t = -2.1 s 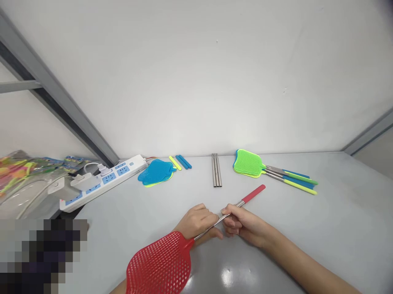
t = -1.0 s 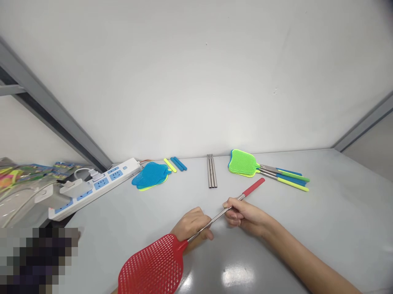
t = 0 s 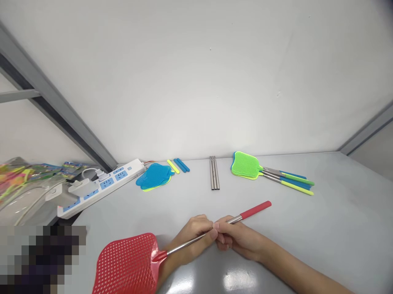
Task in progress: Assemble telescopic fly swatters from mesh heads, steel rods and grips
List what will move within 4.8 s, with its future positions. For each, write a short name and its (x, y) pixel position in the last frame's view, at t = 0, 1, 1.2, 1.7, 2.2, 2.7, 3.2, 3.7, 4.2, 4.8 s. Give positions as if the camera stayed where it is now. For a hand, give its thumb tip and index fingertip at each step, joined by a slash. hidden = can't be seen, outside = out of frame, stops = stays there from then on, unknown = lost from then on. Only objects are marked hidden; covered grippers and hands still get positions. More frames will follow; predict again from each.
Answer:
red telescopic fly swatter: (183, 245) (187, 240) (187, 239) (187, 238) (188, 235) (184, 222) (182, 227) (177, 236) (174, 258) (173, 245)
left hand: (217, 232)/(223, 247) (212, 225)/(207, 246) (210, 225)/(205, 244) (209, 226)/(204, 243) (205, 223)/(201, 241) (195, 211)/(196, 231) (209, 221)/(202, 233) (218, 225)/(213, 237) (220, 233)/(222, 240) (218, 230)/(222, 237)
right hand: (216, 225)/(226, 241) (223, 218)/(235, 226) (225, 215)/(238, 222) (227, 212)/(238, 218) (227, 211)/(239, 223) (230, 200)/(231, 219) (222, 212)/(221, 228) (220, 212)/(221, 233) (222, 222)/(230, 232) (221, 216)/(226, 234)

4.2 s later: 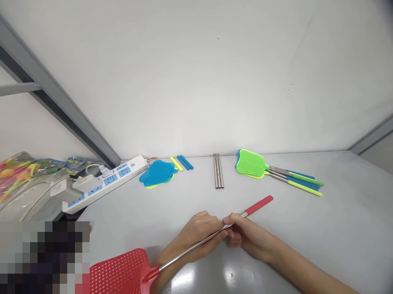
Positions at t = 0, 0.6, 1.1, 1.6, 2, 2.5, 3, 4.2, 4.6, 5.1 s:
red telescopic fly swatter: (178, 257) (178, 244) (177, 236) (178, 236) (185, 228) (188, 219) (190, 218) (205, 211) (197, 221) (191, 225)
left hand: (225, 233)/(227, 240) (223, 230)/(227, 236) (222, 226)/(229, 235) (216, 220)/(216, 240) (205, 214)/(217, 230) (190, 205)/(213, 222) (188, 204)/(213, 221) (186, 195)/(207, 209) (215, 212)/(216, 230) (216, 214)/(223, 239)
right hand: (227, 221)/(235, 233) (226, 216)/(231, 234) (225, 215)/(231, 233) (225, 218)/(235, 233) (232, 208)/(244, 224) (236, 203)/(247, 219) (237, 202)/(247, 219) (232, 205)/(234, 225) (225, 215)/(226, 233) (224, 215)/(233, 238)

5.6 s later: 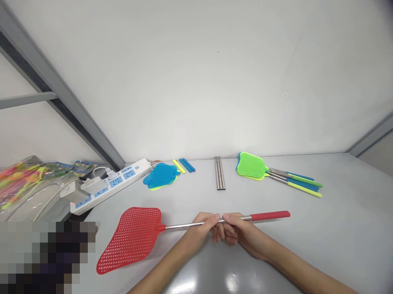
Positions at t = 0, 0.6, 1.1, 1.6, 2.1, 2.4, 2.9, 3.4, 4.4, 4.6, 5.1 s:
red telescopic fly swatter: (193, 225) (196, 223) (197, 219) (196, 217) (198, 216) (199, 214) (200, 213) (200, 210) (202, 207) (200, 207) (185, 220)
left hand: (220, 212)/(224, 238) (221, 210)/(216, 232) (220, 209)/(211, 227) (220, 207)/(210, 224) (218, 207)/(211, 224) (218, 206)/(210, 223) (217, 205)/(208, 221) (215, 204)/(205, 219) (210, 202)/(199, 215) (209, 200)/(201, 218) (219, 210)/(217, 234)
right hand: (228, 211)/(237, 235) (227, 214)/(239, 231) (227, 212)/(238, 225) (227, 210)/(238, 224) (228, 209)/(239, 223) (229, 207)/(240, 221) (231, 206)/(241, 220) (232, 204)/(241, 218) (234, 201)/(243, 213) (234, 201)/(237, 216) (225, 209)/(221, 234)

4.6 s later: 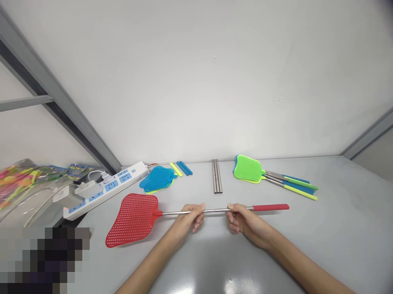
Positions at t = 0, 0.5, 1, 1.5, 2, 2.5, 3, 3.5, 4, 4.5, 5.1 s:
red telescopic fly swatter: (197, 212) (181, 226) (179, 228) (177, 230) (183, 225) (185, 219) (187, 214) (190, 210) (192, 208) (190, 206) (187, 203)
left hand: (206, 205)/(197, 223) (216, 215)/(213, 240) (214, 213)/(213, 241) (216, 214)/(210, 237) (218, 213)/(208, 233) (214, 209)/(202, 225) (211, 206)/(199, 221) (207, 203)/(194, 216) (203, 200)/(194, 214) (199, 198)/(191, 211) (196, 196)/(186, 209)
right hand: (230, 206)/(234, 221) (221, 214)/(217, 240) (223, 212)/(220, 240) (221, 219)/(230, 235) (223, 219)/(233, 229) (226, 213)/(237, 224) (229, 210)/(240, 220) (233, 206)/(244, 216) (235, 203)/(245, 213) (237, 202)/(248, 210) (238, 199)/(248, 206)

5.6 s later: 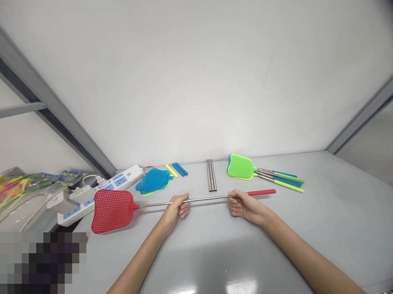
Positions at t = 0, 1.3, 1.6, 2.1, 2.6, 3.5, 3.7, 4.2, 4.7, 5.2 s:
red telescopic fly swatter: (184, 201) (172, 203) (170, 205) (169, 205) (167, 205) (148, 223) (149, 222) (149, 224) (147, 222) (144, 219)
left hand: (189, 193)/(181, 208) (191, 198)/(196, 207) (192, 199)/(198, 208) (191, 198)/(197, 208) (191, 199)/(196, 207) (210, 210)/(218, 214) (209, 210)/(217, 212) (209, 212)/(221, 209) (204, 209)/(216, 204) (201, 206)/(213, 204)
right hand: (230, 194)/(238, 202) (230, 194)/(238, 204) (231, 195)/(239, 205) (230, 195)/(238, 207) (229, 195)/(236, 209) (218, 207)/(224, 228) (218, 209)/(227, 225) (221, 214)/(232, 223) (224, 209)/(236, 219) (227, 206)/(240, 215)

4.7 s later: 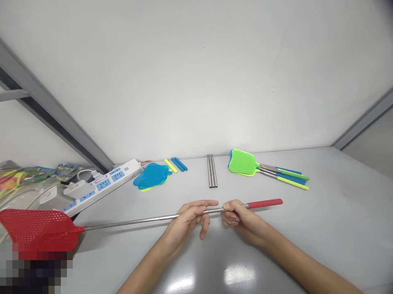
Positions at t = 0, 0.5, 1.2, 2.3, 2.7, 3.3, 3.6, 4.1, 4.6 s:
red telescopic fly swatter: (142, 220) (140, 218) (139, 214) (141, 215) (138, 220) (136, 217) (135, 218) (135, 213) (133, 212)
left hand: (204, 207)/(217, 202) (200, 204)/(213, 202) (194, 203)/(207, 199) (199, 199)/(209, 207) (207, 205)/(207, 228) (205, 205)/(197, 226) (205, 203)/(197, 223) (197, 201)/(187, 220) (192, 200)/(182, 220)
right hand: (225, 207)/(238, 217) (228, 204)/(241, 214) (231, 200)/(244, 209) (230, 193)/(233, 219) (225, 201)/(226, 228) (223, 207)/(234, 217) (229, 203)/(241, 210) (231, 200)/(244, 207) (233, 198)/(246, 206)

